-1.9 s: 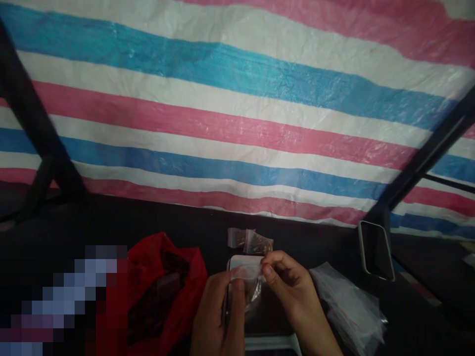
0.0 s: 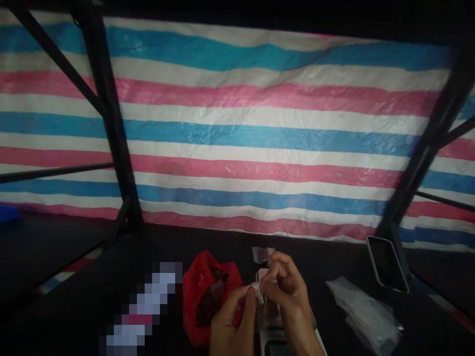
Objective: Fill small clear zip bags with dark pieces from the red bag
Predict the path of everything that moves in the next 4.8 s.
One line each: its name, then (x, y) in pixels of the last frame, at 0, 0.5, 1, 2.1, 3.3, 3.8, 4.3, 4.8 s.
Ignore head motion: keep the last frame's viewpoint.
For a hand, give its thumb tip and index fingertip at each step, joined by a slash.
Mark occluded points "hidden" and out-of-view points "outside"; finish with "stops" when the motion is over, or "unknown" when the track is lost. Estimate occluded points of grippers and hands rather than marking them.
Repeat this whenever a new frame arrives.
small clear zip bag: (263, 306) (250, 312) (256, 298) (282, 302) (284, 256) (289, 256) stops
small clear zip bag: hidden hidden hidden hidden hidden (341, 295) (318, 287) (291, 300)
left hand: (255, 285)/(259, 290) (248, 295)/(249, 294) (268, 279)/(262, 281) (268, 272)/(274, 295) unknown
right hand: (261, 278)/(269, 257) (257, 288)/(258, 263) (282, 283)/(275, 264) (283, 270)/(287, 256) (292, 247)/(277, 254) (329, 278)/(329, 275) (313, 272)/(312, 268) (287, 290)/(284, 277)

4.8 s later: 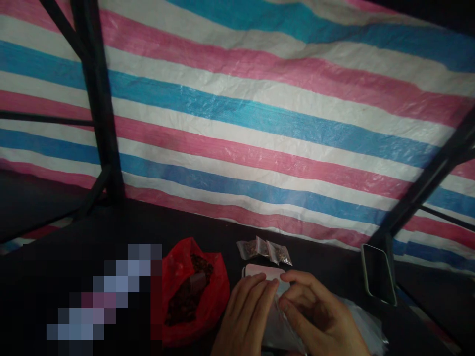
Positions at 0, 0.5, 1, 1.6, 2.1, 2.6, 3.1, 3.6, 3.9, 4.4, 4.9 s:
small clear zip bag: (283, 309) (268, 328) (193, 313) (165, 324) (143, 332) (146, 322) (187, 308) (188, 309) (163, 315) (172, 312) (131, 312)
small clear plastic scoop cup: (197, 282) (197, 282) hidden hidden (199, 300) (189, 301) (196, 290) (178, 303) (184, 274) hidden hidden
left hand: (297, 343)/(276, 284) (273, 332)/(268, 291) (186, 297)/(189, 274) (168, 304)/(181, 292) (148, 294)/(171, 289) (145, 289)/(168, 275) (185, 308)/(194, 277) (185, 306)/(194, 274) (163, 307)/(172, 274) (177, 295)/(186, 288) (136, 277)/(158, 287)
right hand: (280, 296)/(276, 280) (265, 299)/(261, 276) (213, 278)/(207, 269) (213, 295)/(199, 297) (208, 309)/(194, 306) (194, 314)/(181, 304) (204, 300)/(191, 287) (209, 303)/(163, 300) (201, 279)/(170, 276) (209, 277)/(200, 274) (216, 286)/(208, 276)

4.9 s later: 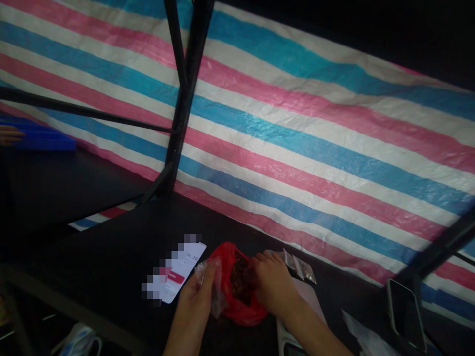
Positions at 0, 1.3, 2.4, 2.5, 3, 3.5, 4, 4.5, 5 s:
small clear zip bag: (212, 285) (213, 280) (240, 288) (239, 288) (219, 276) (206, 277) (212, 278) (234, 281) (211, 280)
small clear plastic scoop cup: hidden (238, 281) (245, 280) (246, 277) (239, 278) (235, 279) (247, 276) (241, 275) (251, 269)
left hand: (221, 258)/(222, 271) (219, 258)/(219, 258) (240, 290)/(243, 270) (239, 287)/(240, 268) (229, 267)/(219, 256) (212, 254)/(213, 264) (222, 260)/(214, 252) (231, 282)/(228, 263) (221, 274)/(207, 259)
right hand: (260, 283)/(250, 274) (243, 291)/(233, 278) (267, 289)/(241, 278) (265, 280)/(242, 273) (251, 275)/(244, 265) (236, 291)/(227, 278) (247, 289)/(237, 276) (251, 278)/(233, 269) (258, 275)/(245, 267)

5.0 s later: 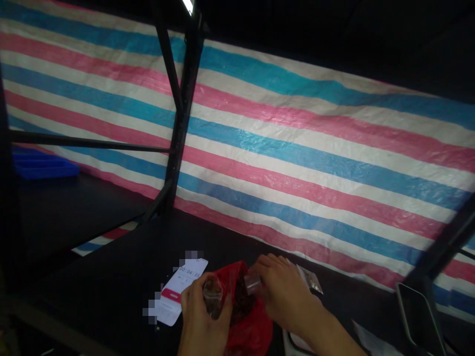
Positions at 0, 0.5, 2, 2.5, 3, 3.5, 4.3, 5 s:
small clear zip bag: (213, 298) (225, 299) (210, 296) (210, 292) (236, 302) (246, 295) (244, 288) (245, 290)
small clear plastic scoop cup: (253, 283) hidden (245, 305) (261, 287) (260, 285) (259, 287) (261, 274) (262, 291)
left hand: (223, 290)/(209, 276) (228, 303)/(228, 280) (226, 276)/(210, 278) (227, 272)/(206, 274) (240, 292)/(238, 277) (242, 292)/(243, 281) (245, 284)/(244, 271) unknown
right hand: (260, 289)/(246, 281) (255, 282)/(246, 276) (255, 320)/(238, 310) (264, 298)/(252, 285) (265, 294)/(254, 279) (265, 291)/(250, 282) (268, 283)/(250, 272) (259, 292)/(252, 284)

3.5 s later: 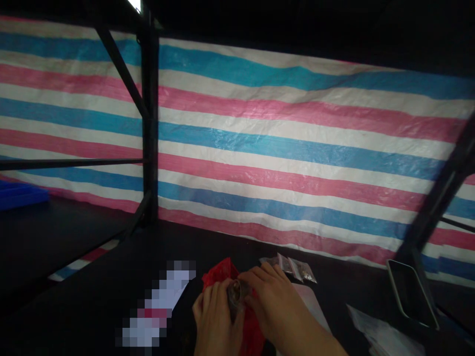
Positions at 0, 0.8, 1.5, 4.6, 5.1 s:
small clear zip bag: (235, 299) (231, 292) (224, 296) (307, 311) (305, 308)
small clear plastic scoop cup: (243, 290) (243, 276) (243, 294) hidden hidden
left hand: (230, 297)/(232, 285) (232, 288)/(231, 274) unknown
right hand: (250, 293)/(235, 286) (252, 283)/(232, 275) (239, 296)/(233, 288) (313, 288)/(307, 286) (306, 293)/(301, 282)

